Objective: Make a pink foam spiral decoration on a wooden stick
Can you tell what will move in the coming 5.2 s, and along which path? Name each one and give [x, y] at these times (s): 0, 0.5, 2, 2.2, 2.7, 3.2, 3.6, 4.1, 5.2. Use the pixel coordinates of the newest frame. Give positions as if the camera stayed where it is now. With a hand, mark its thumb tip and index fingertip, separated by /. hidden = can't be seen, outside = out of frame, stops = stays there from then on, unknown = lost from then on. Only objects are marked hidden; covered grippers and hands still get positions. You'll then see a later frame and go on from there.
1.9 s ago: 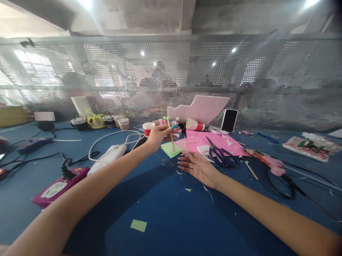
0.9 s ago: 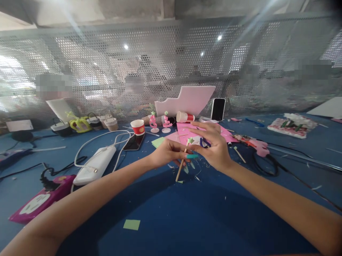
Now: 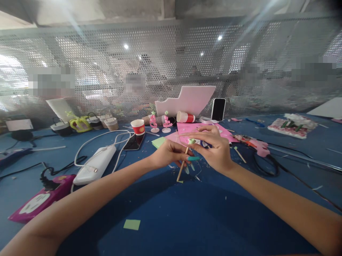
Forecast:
wooden stick with green tip: [184, 161] [184, 162] [183, 151] [183, 151] [184, 151] [180, 156] [181, 158] [184, 163] [163, 138]
left hand: [193, 159]/[193, 157] [193, 160]/[193, 158] [190, 153]/[182, 158] [190, 154]/[184, 156] [190, 156]/[188, 154] [188, 149]/[187, 150] [188, 152]/[187, 153] [192, 160]/[193, 156] [166, 131]/[166, 134]
right hand: [190, 143]/[187, 137] [189, 144]/[188, 137] [192, 143]/[191, 139] [191, 144]/[190, 141] [190, 146]/[190, 143] [193, 141]/[194, 135] [195, 139]/[201, 145] [189, 144]/[193, 146] [180, 150]/[185, 156]

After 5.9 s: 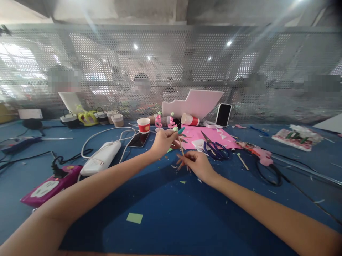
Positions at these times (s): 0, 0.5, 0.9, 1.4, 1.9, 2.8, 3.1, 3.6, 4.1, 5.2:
wooden stick with green tip: [180, 144] [194, 138] [197, 138] [201, 136] [197, 135] [185, 142] [163, 135] [168, 135] stops
green sticky note pad: [169, 149] [169, 149] [169, 149] [168, 141] [158, 129] [164, 136] stops
large pink foam sheet: [208, 138] [208, 138] [208, 138] [208, 138] [208, 138] [208, 138] [208, 138] [208, 138] [212, 134] [206, 58]
left hand: [180, 132]/[182, 138] [171, 133]/[172, 138] [159, 131]/[160, 135] [170, 149]/[170, 132] [153, 139]/[157, 127] [182, 149]/[187, 151] [165, 133]/[165, 142] [176, 142]/[174, 136] [191, 141]/[189, 127] [161, 83]/[165, 68]
right hand: [178, 155]/[179, 163] [188, 146]/[186, 153] [189, 146]/[190, 149] [192, 144]/[191, 149] [192, 143]/[192, 150] [179, 158]/[181, 165] [192, 153]/[191, 147] [197, 148]/[197, 144] [197, 144]/[198, 140] [198, 147]/[198, 138]

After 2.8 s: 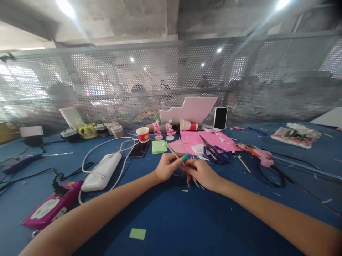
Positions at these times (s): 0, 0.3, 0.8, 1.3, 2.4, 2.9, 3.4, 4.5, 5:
wooden stick with green tip: [177, 156] [160, 147] [164, 147] stops
large pink foam sheet: [207, 141] [207, 141] [207, 141] [210, 139] [193, 75] [200, 98] [188, 118] [185, 129] [184, 130]
left hand: [182, 157]/[187, 159] [164, 141]/[165, 150] [175, 150]/[173, 144] [191, 147]/[188, 134] [156, 96]/[159, 83] [164, 117]/[168, 100] [154, 128]/[157, 120] [155, 127]/[160, 114] [162, 124]/[164, 119]
right hand: [179, 167]/[182, 173] [192, 160]/[191, 154] [197, 154]/[197, 150] [197, 150]/[197, 146] [199, 153]/[197, 145] [204, 145]/[200, 141] [205, 139]/[204, 133] [204, 138]/[201, 137] [207, 135]/[203, 134]

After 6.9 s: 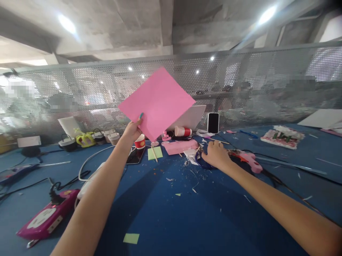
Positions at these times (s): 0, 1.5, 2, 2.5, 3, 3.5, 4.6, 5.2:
large pink foam sheet: [157, 104] [156, 130] [156, 130] [153, 128] [141, 105] [150, 116] [148, 124] [147, 124]
blue-handled scissors: [204, 158] [204, 150] [207, 148] [205, 139] [193, 150] [194, 155] [191, 156] [191, 155]
left hand: [142, 117]/[141, 114] [161, 155]/[162, 151] [161, 155]/[164, 152] [160, 154]/[164, 152] [156, 138]/[154, 133] [163, 136]/[162, 134] [166, 143]/[166, 144] [165, 144]/[167, 145]
right hand: [203, 151]/[208, 146] [201, 153]/[205, 156] [203, 152]/[208, 155] [206, 142]/[208, 142] [192, 146]/[186, 156] [187, 153]/[185, 157] [184, 156]/[185, 161] [185, 155]/[185, 159]

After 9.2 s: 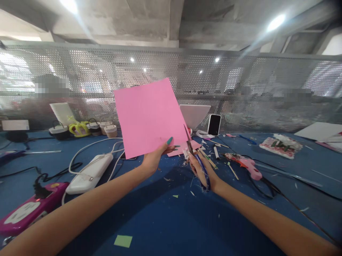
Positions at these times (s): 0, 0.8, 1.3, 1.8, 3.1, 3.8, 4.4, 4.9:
left hand: [169, 141]/[171, 144] [170, 139]/[172, 143] [170, 139]/[173, 143] [169, 140]/[175, 145] [171, 141]/[176, 144] [171, 141]/[177, 147] stops

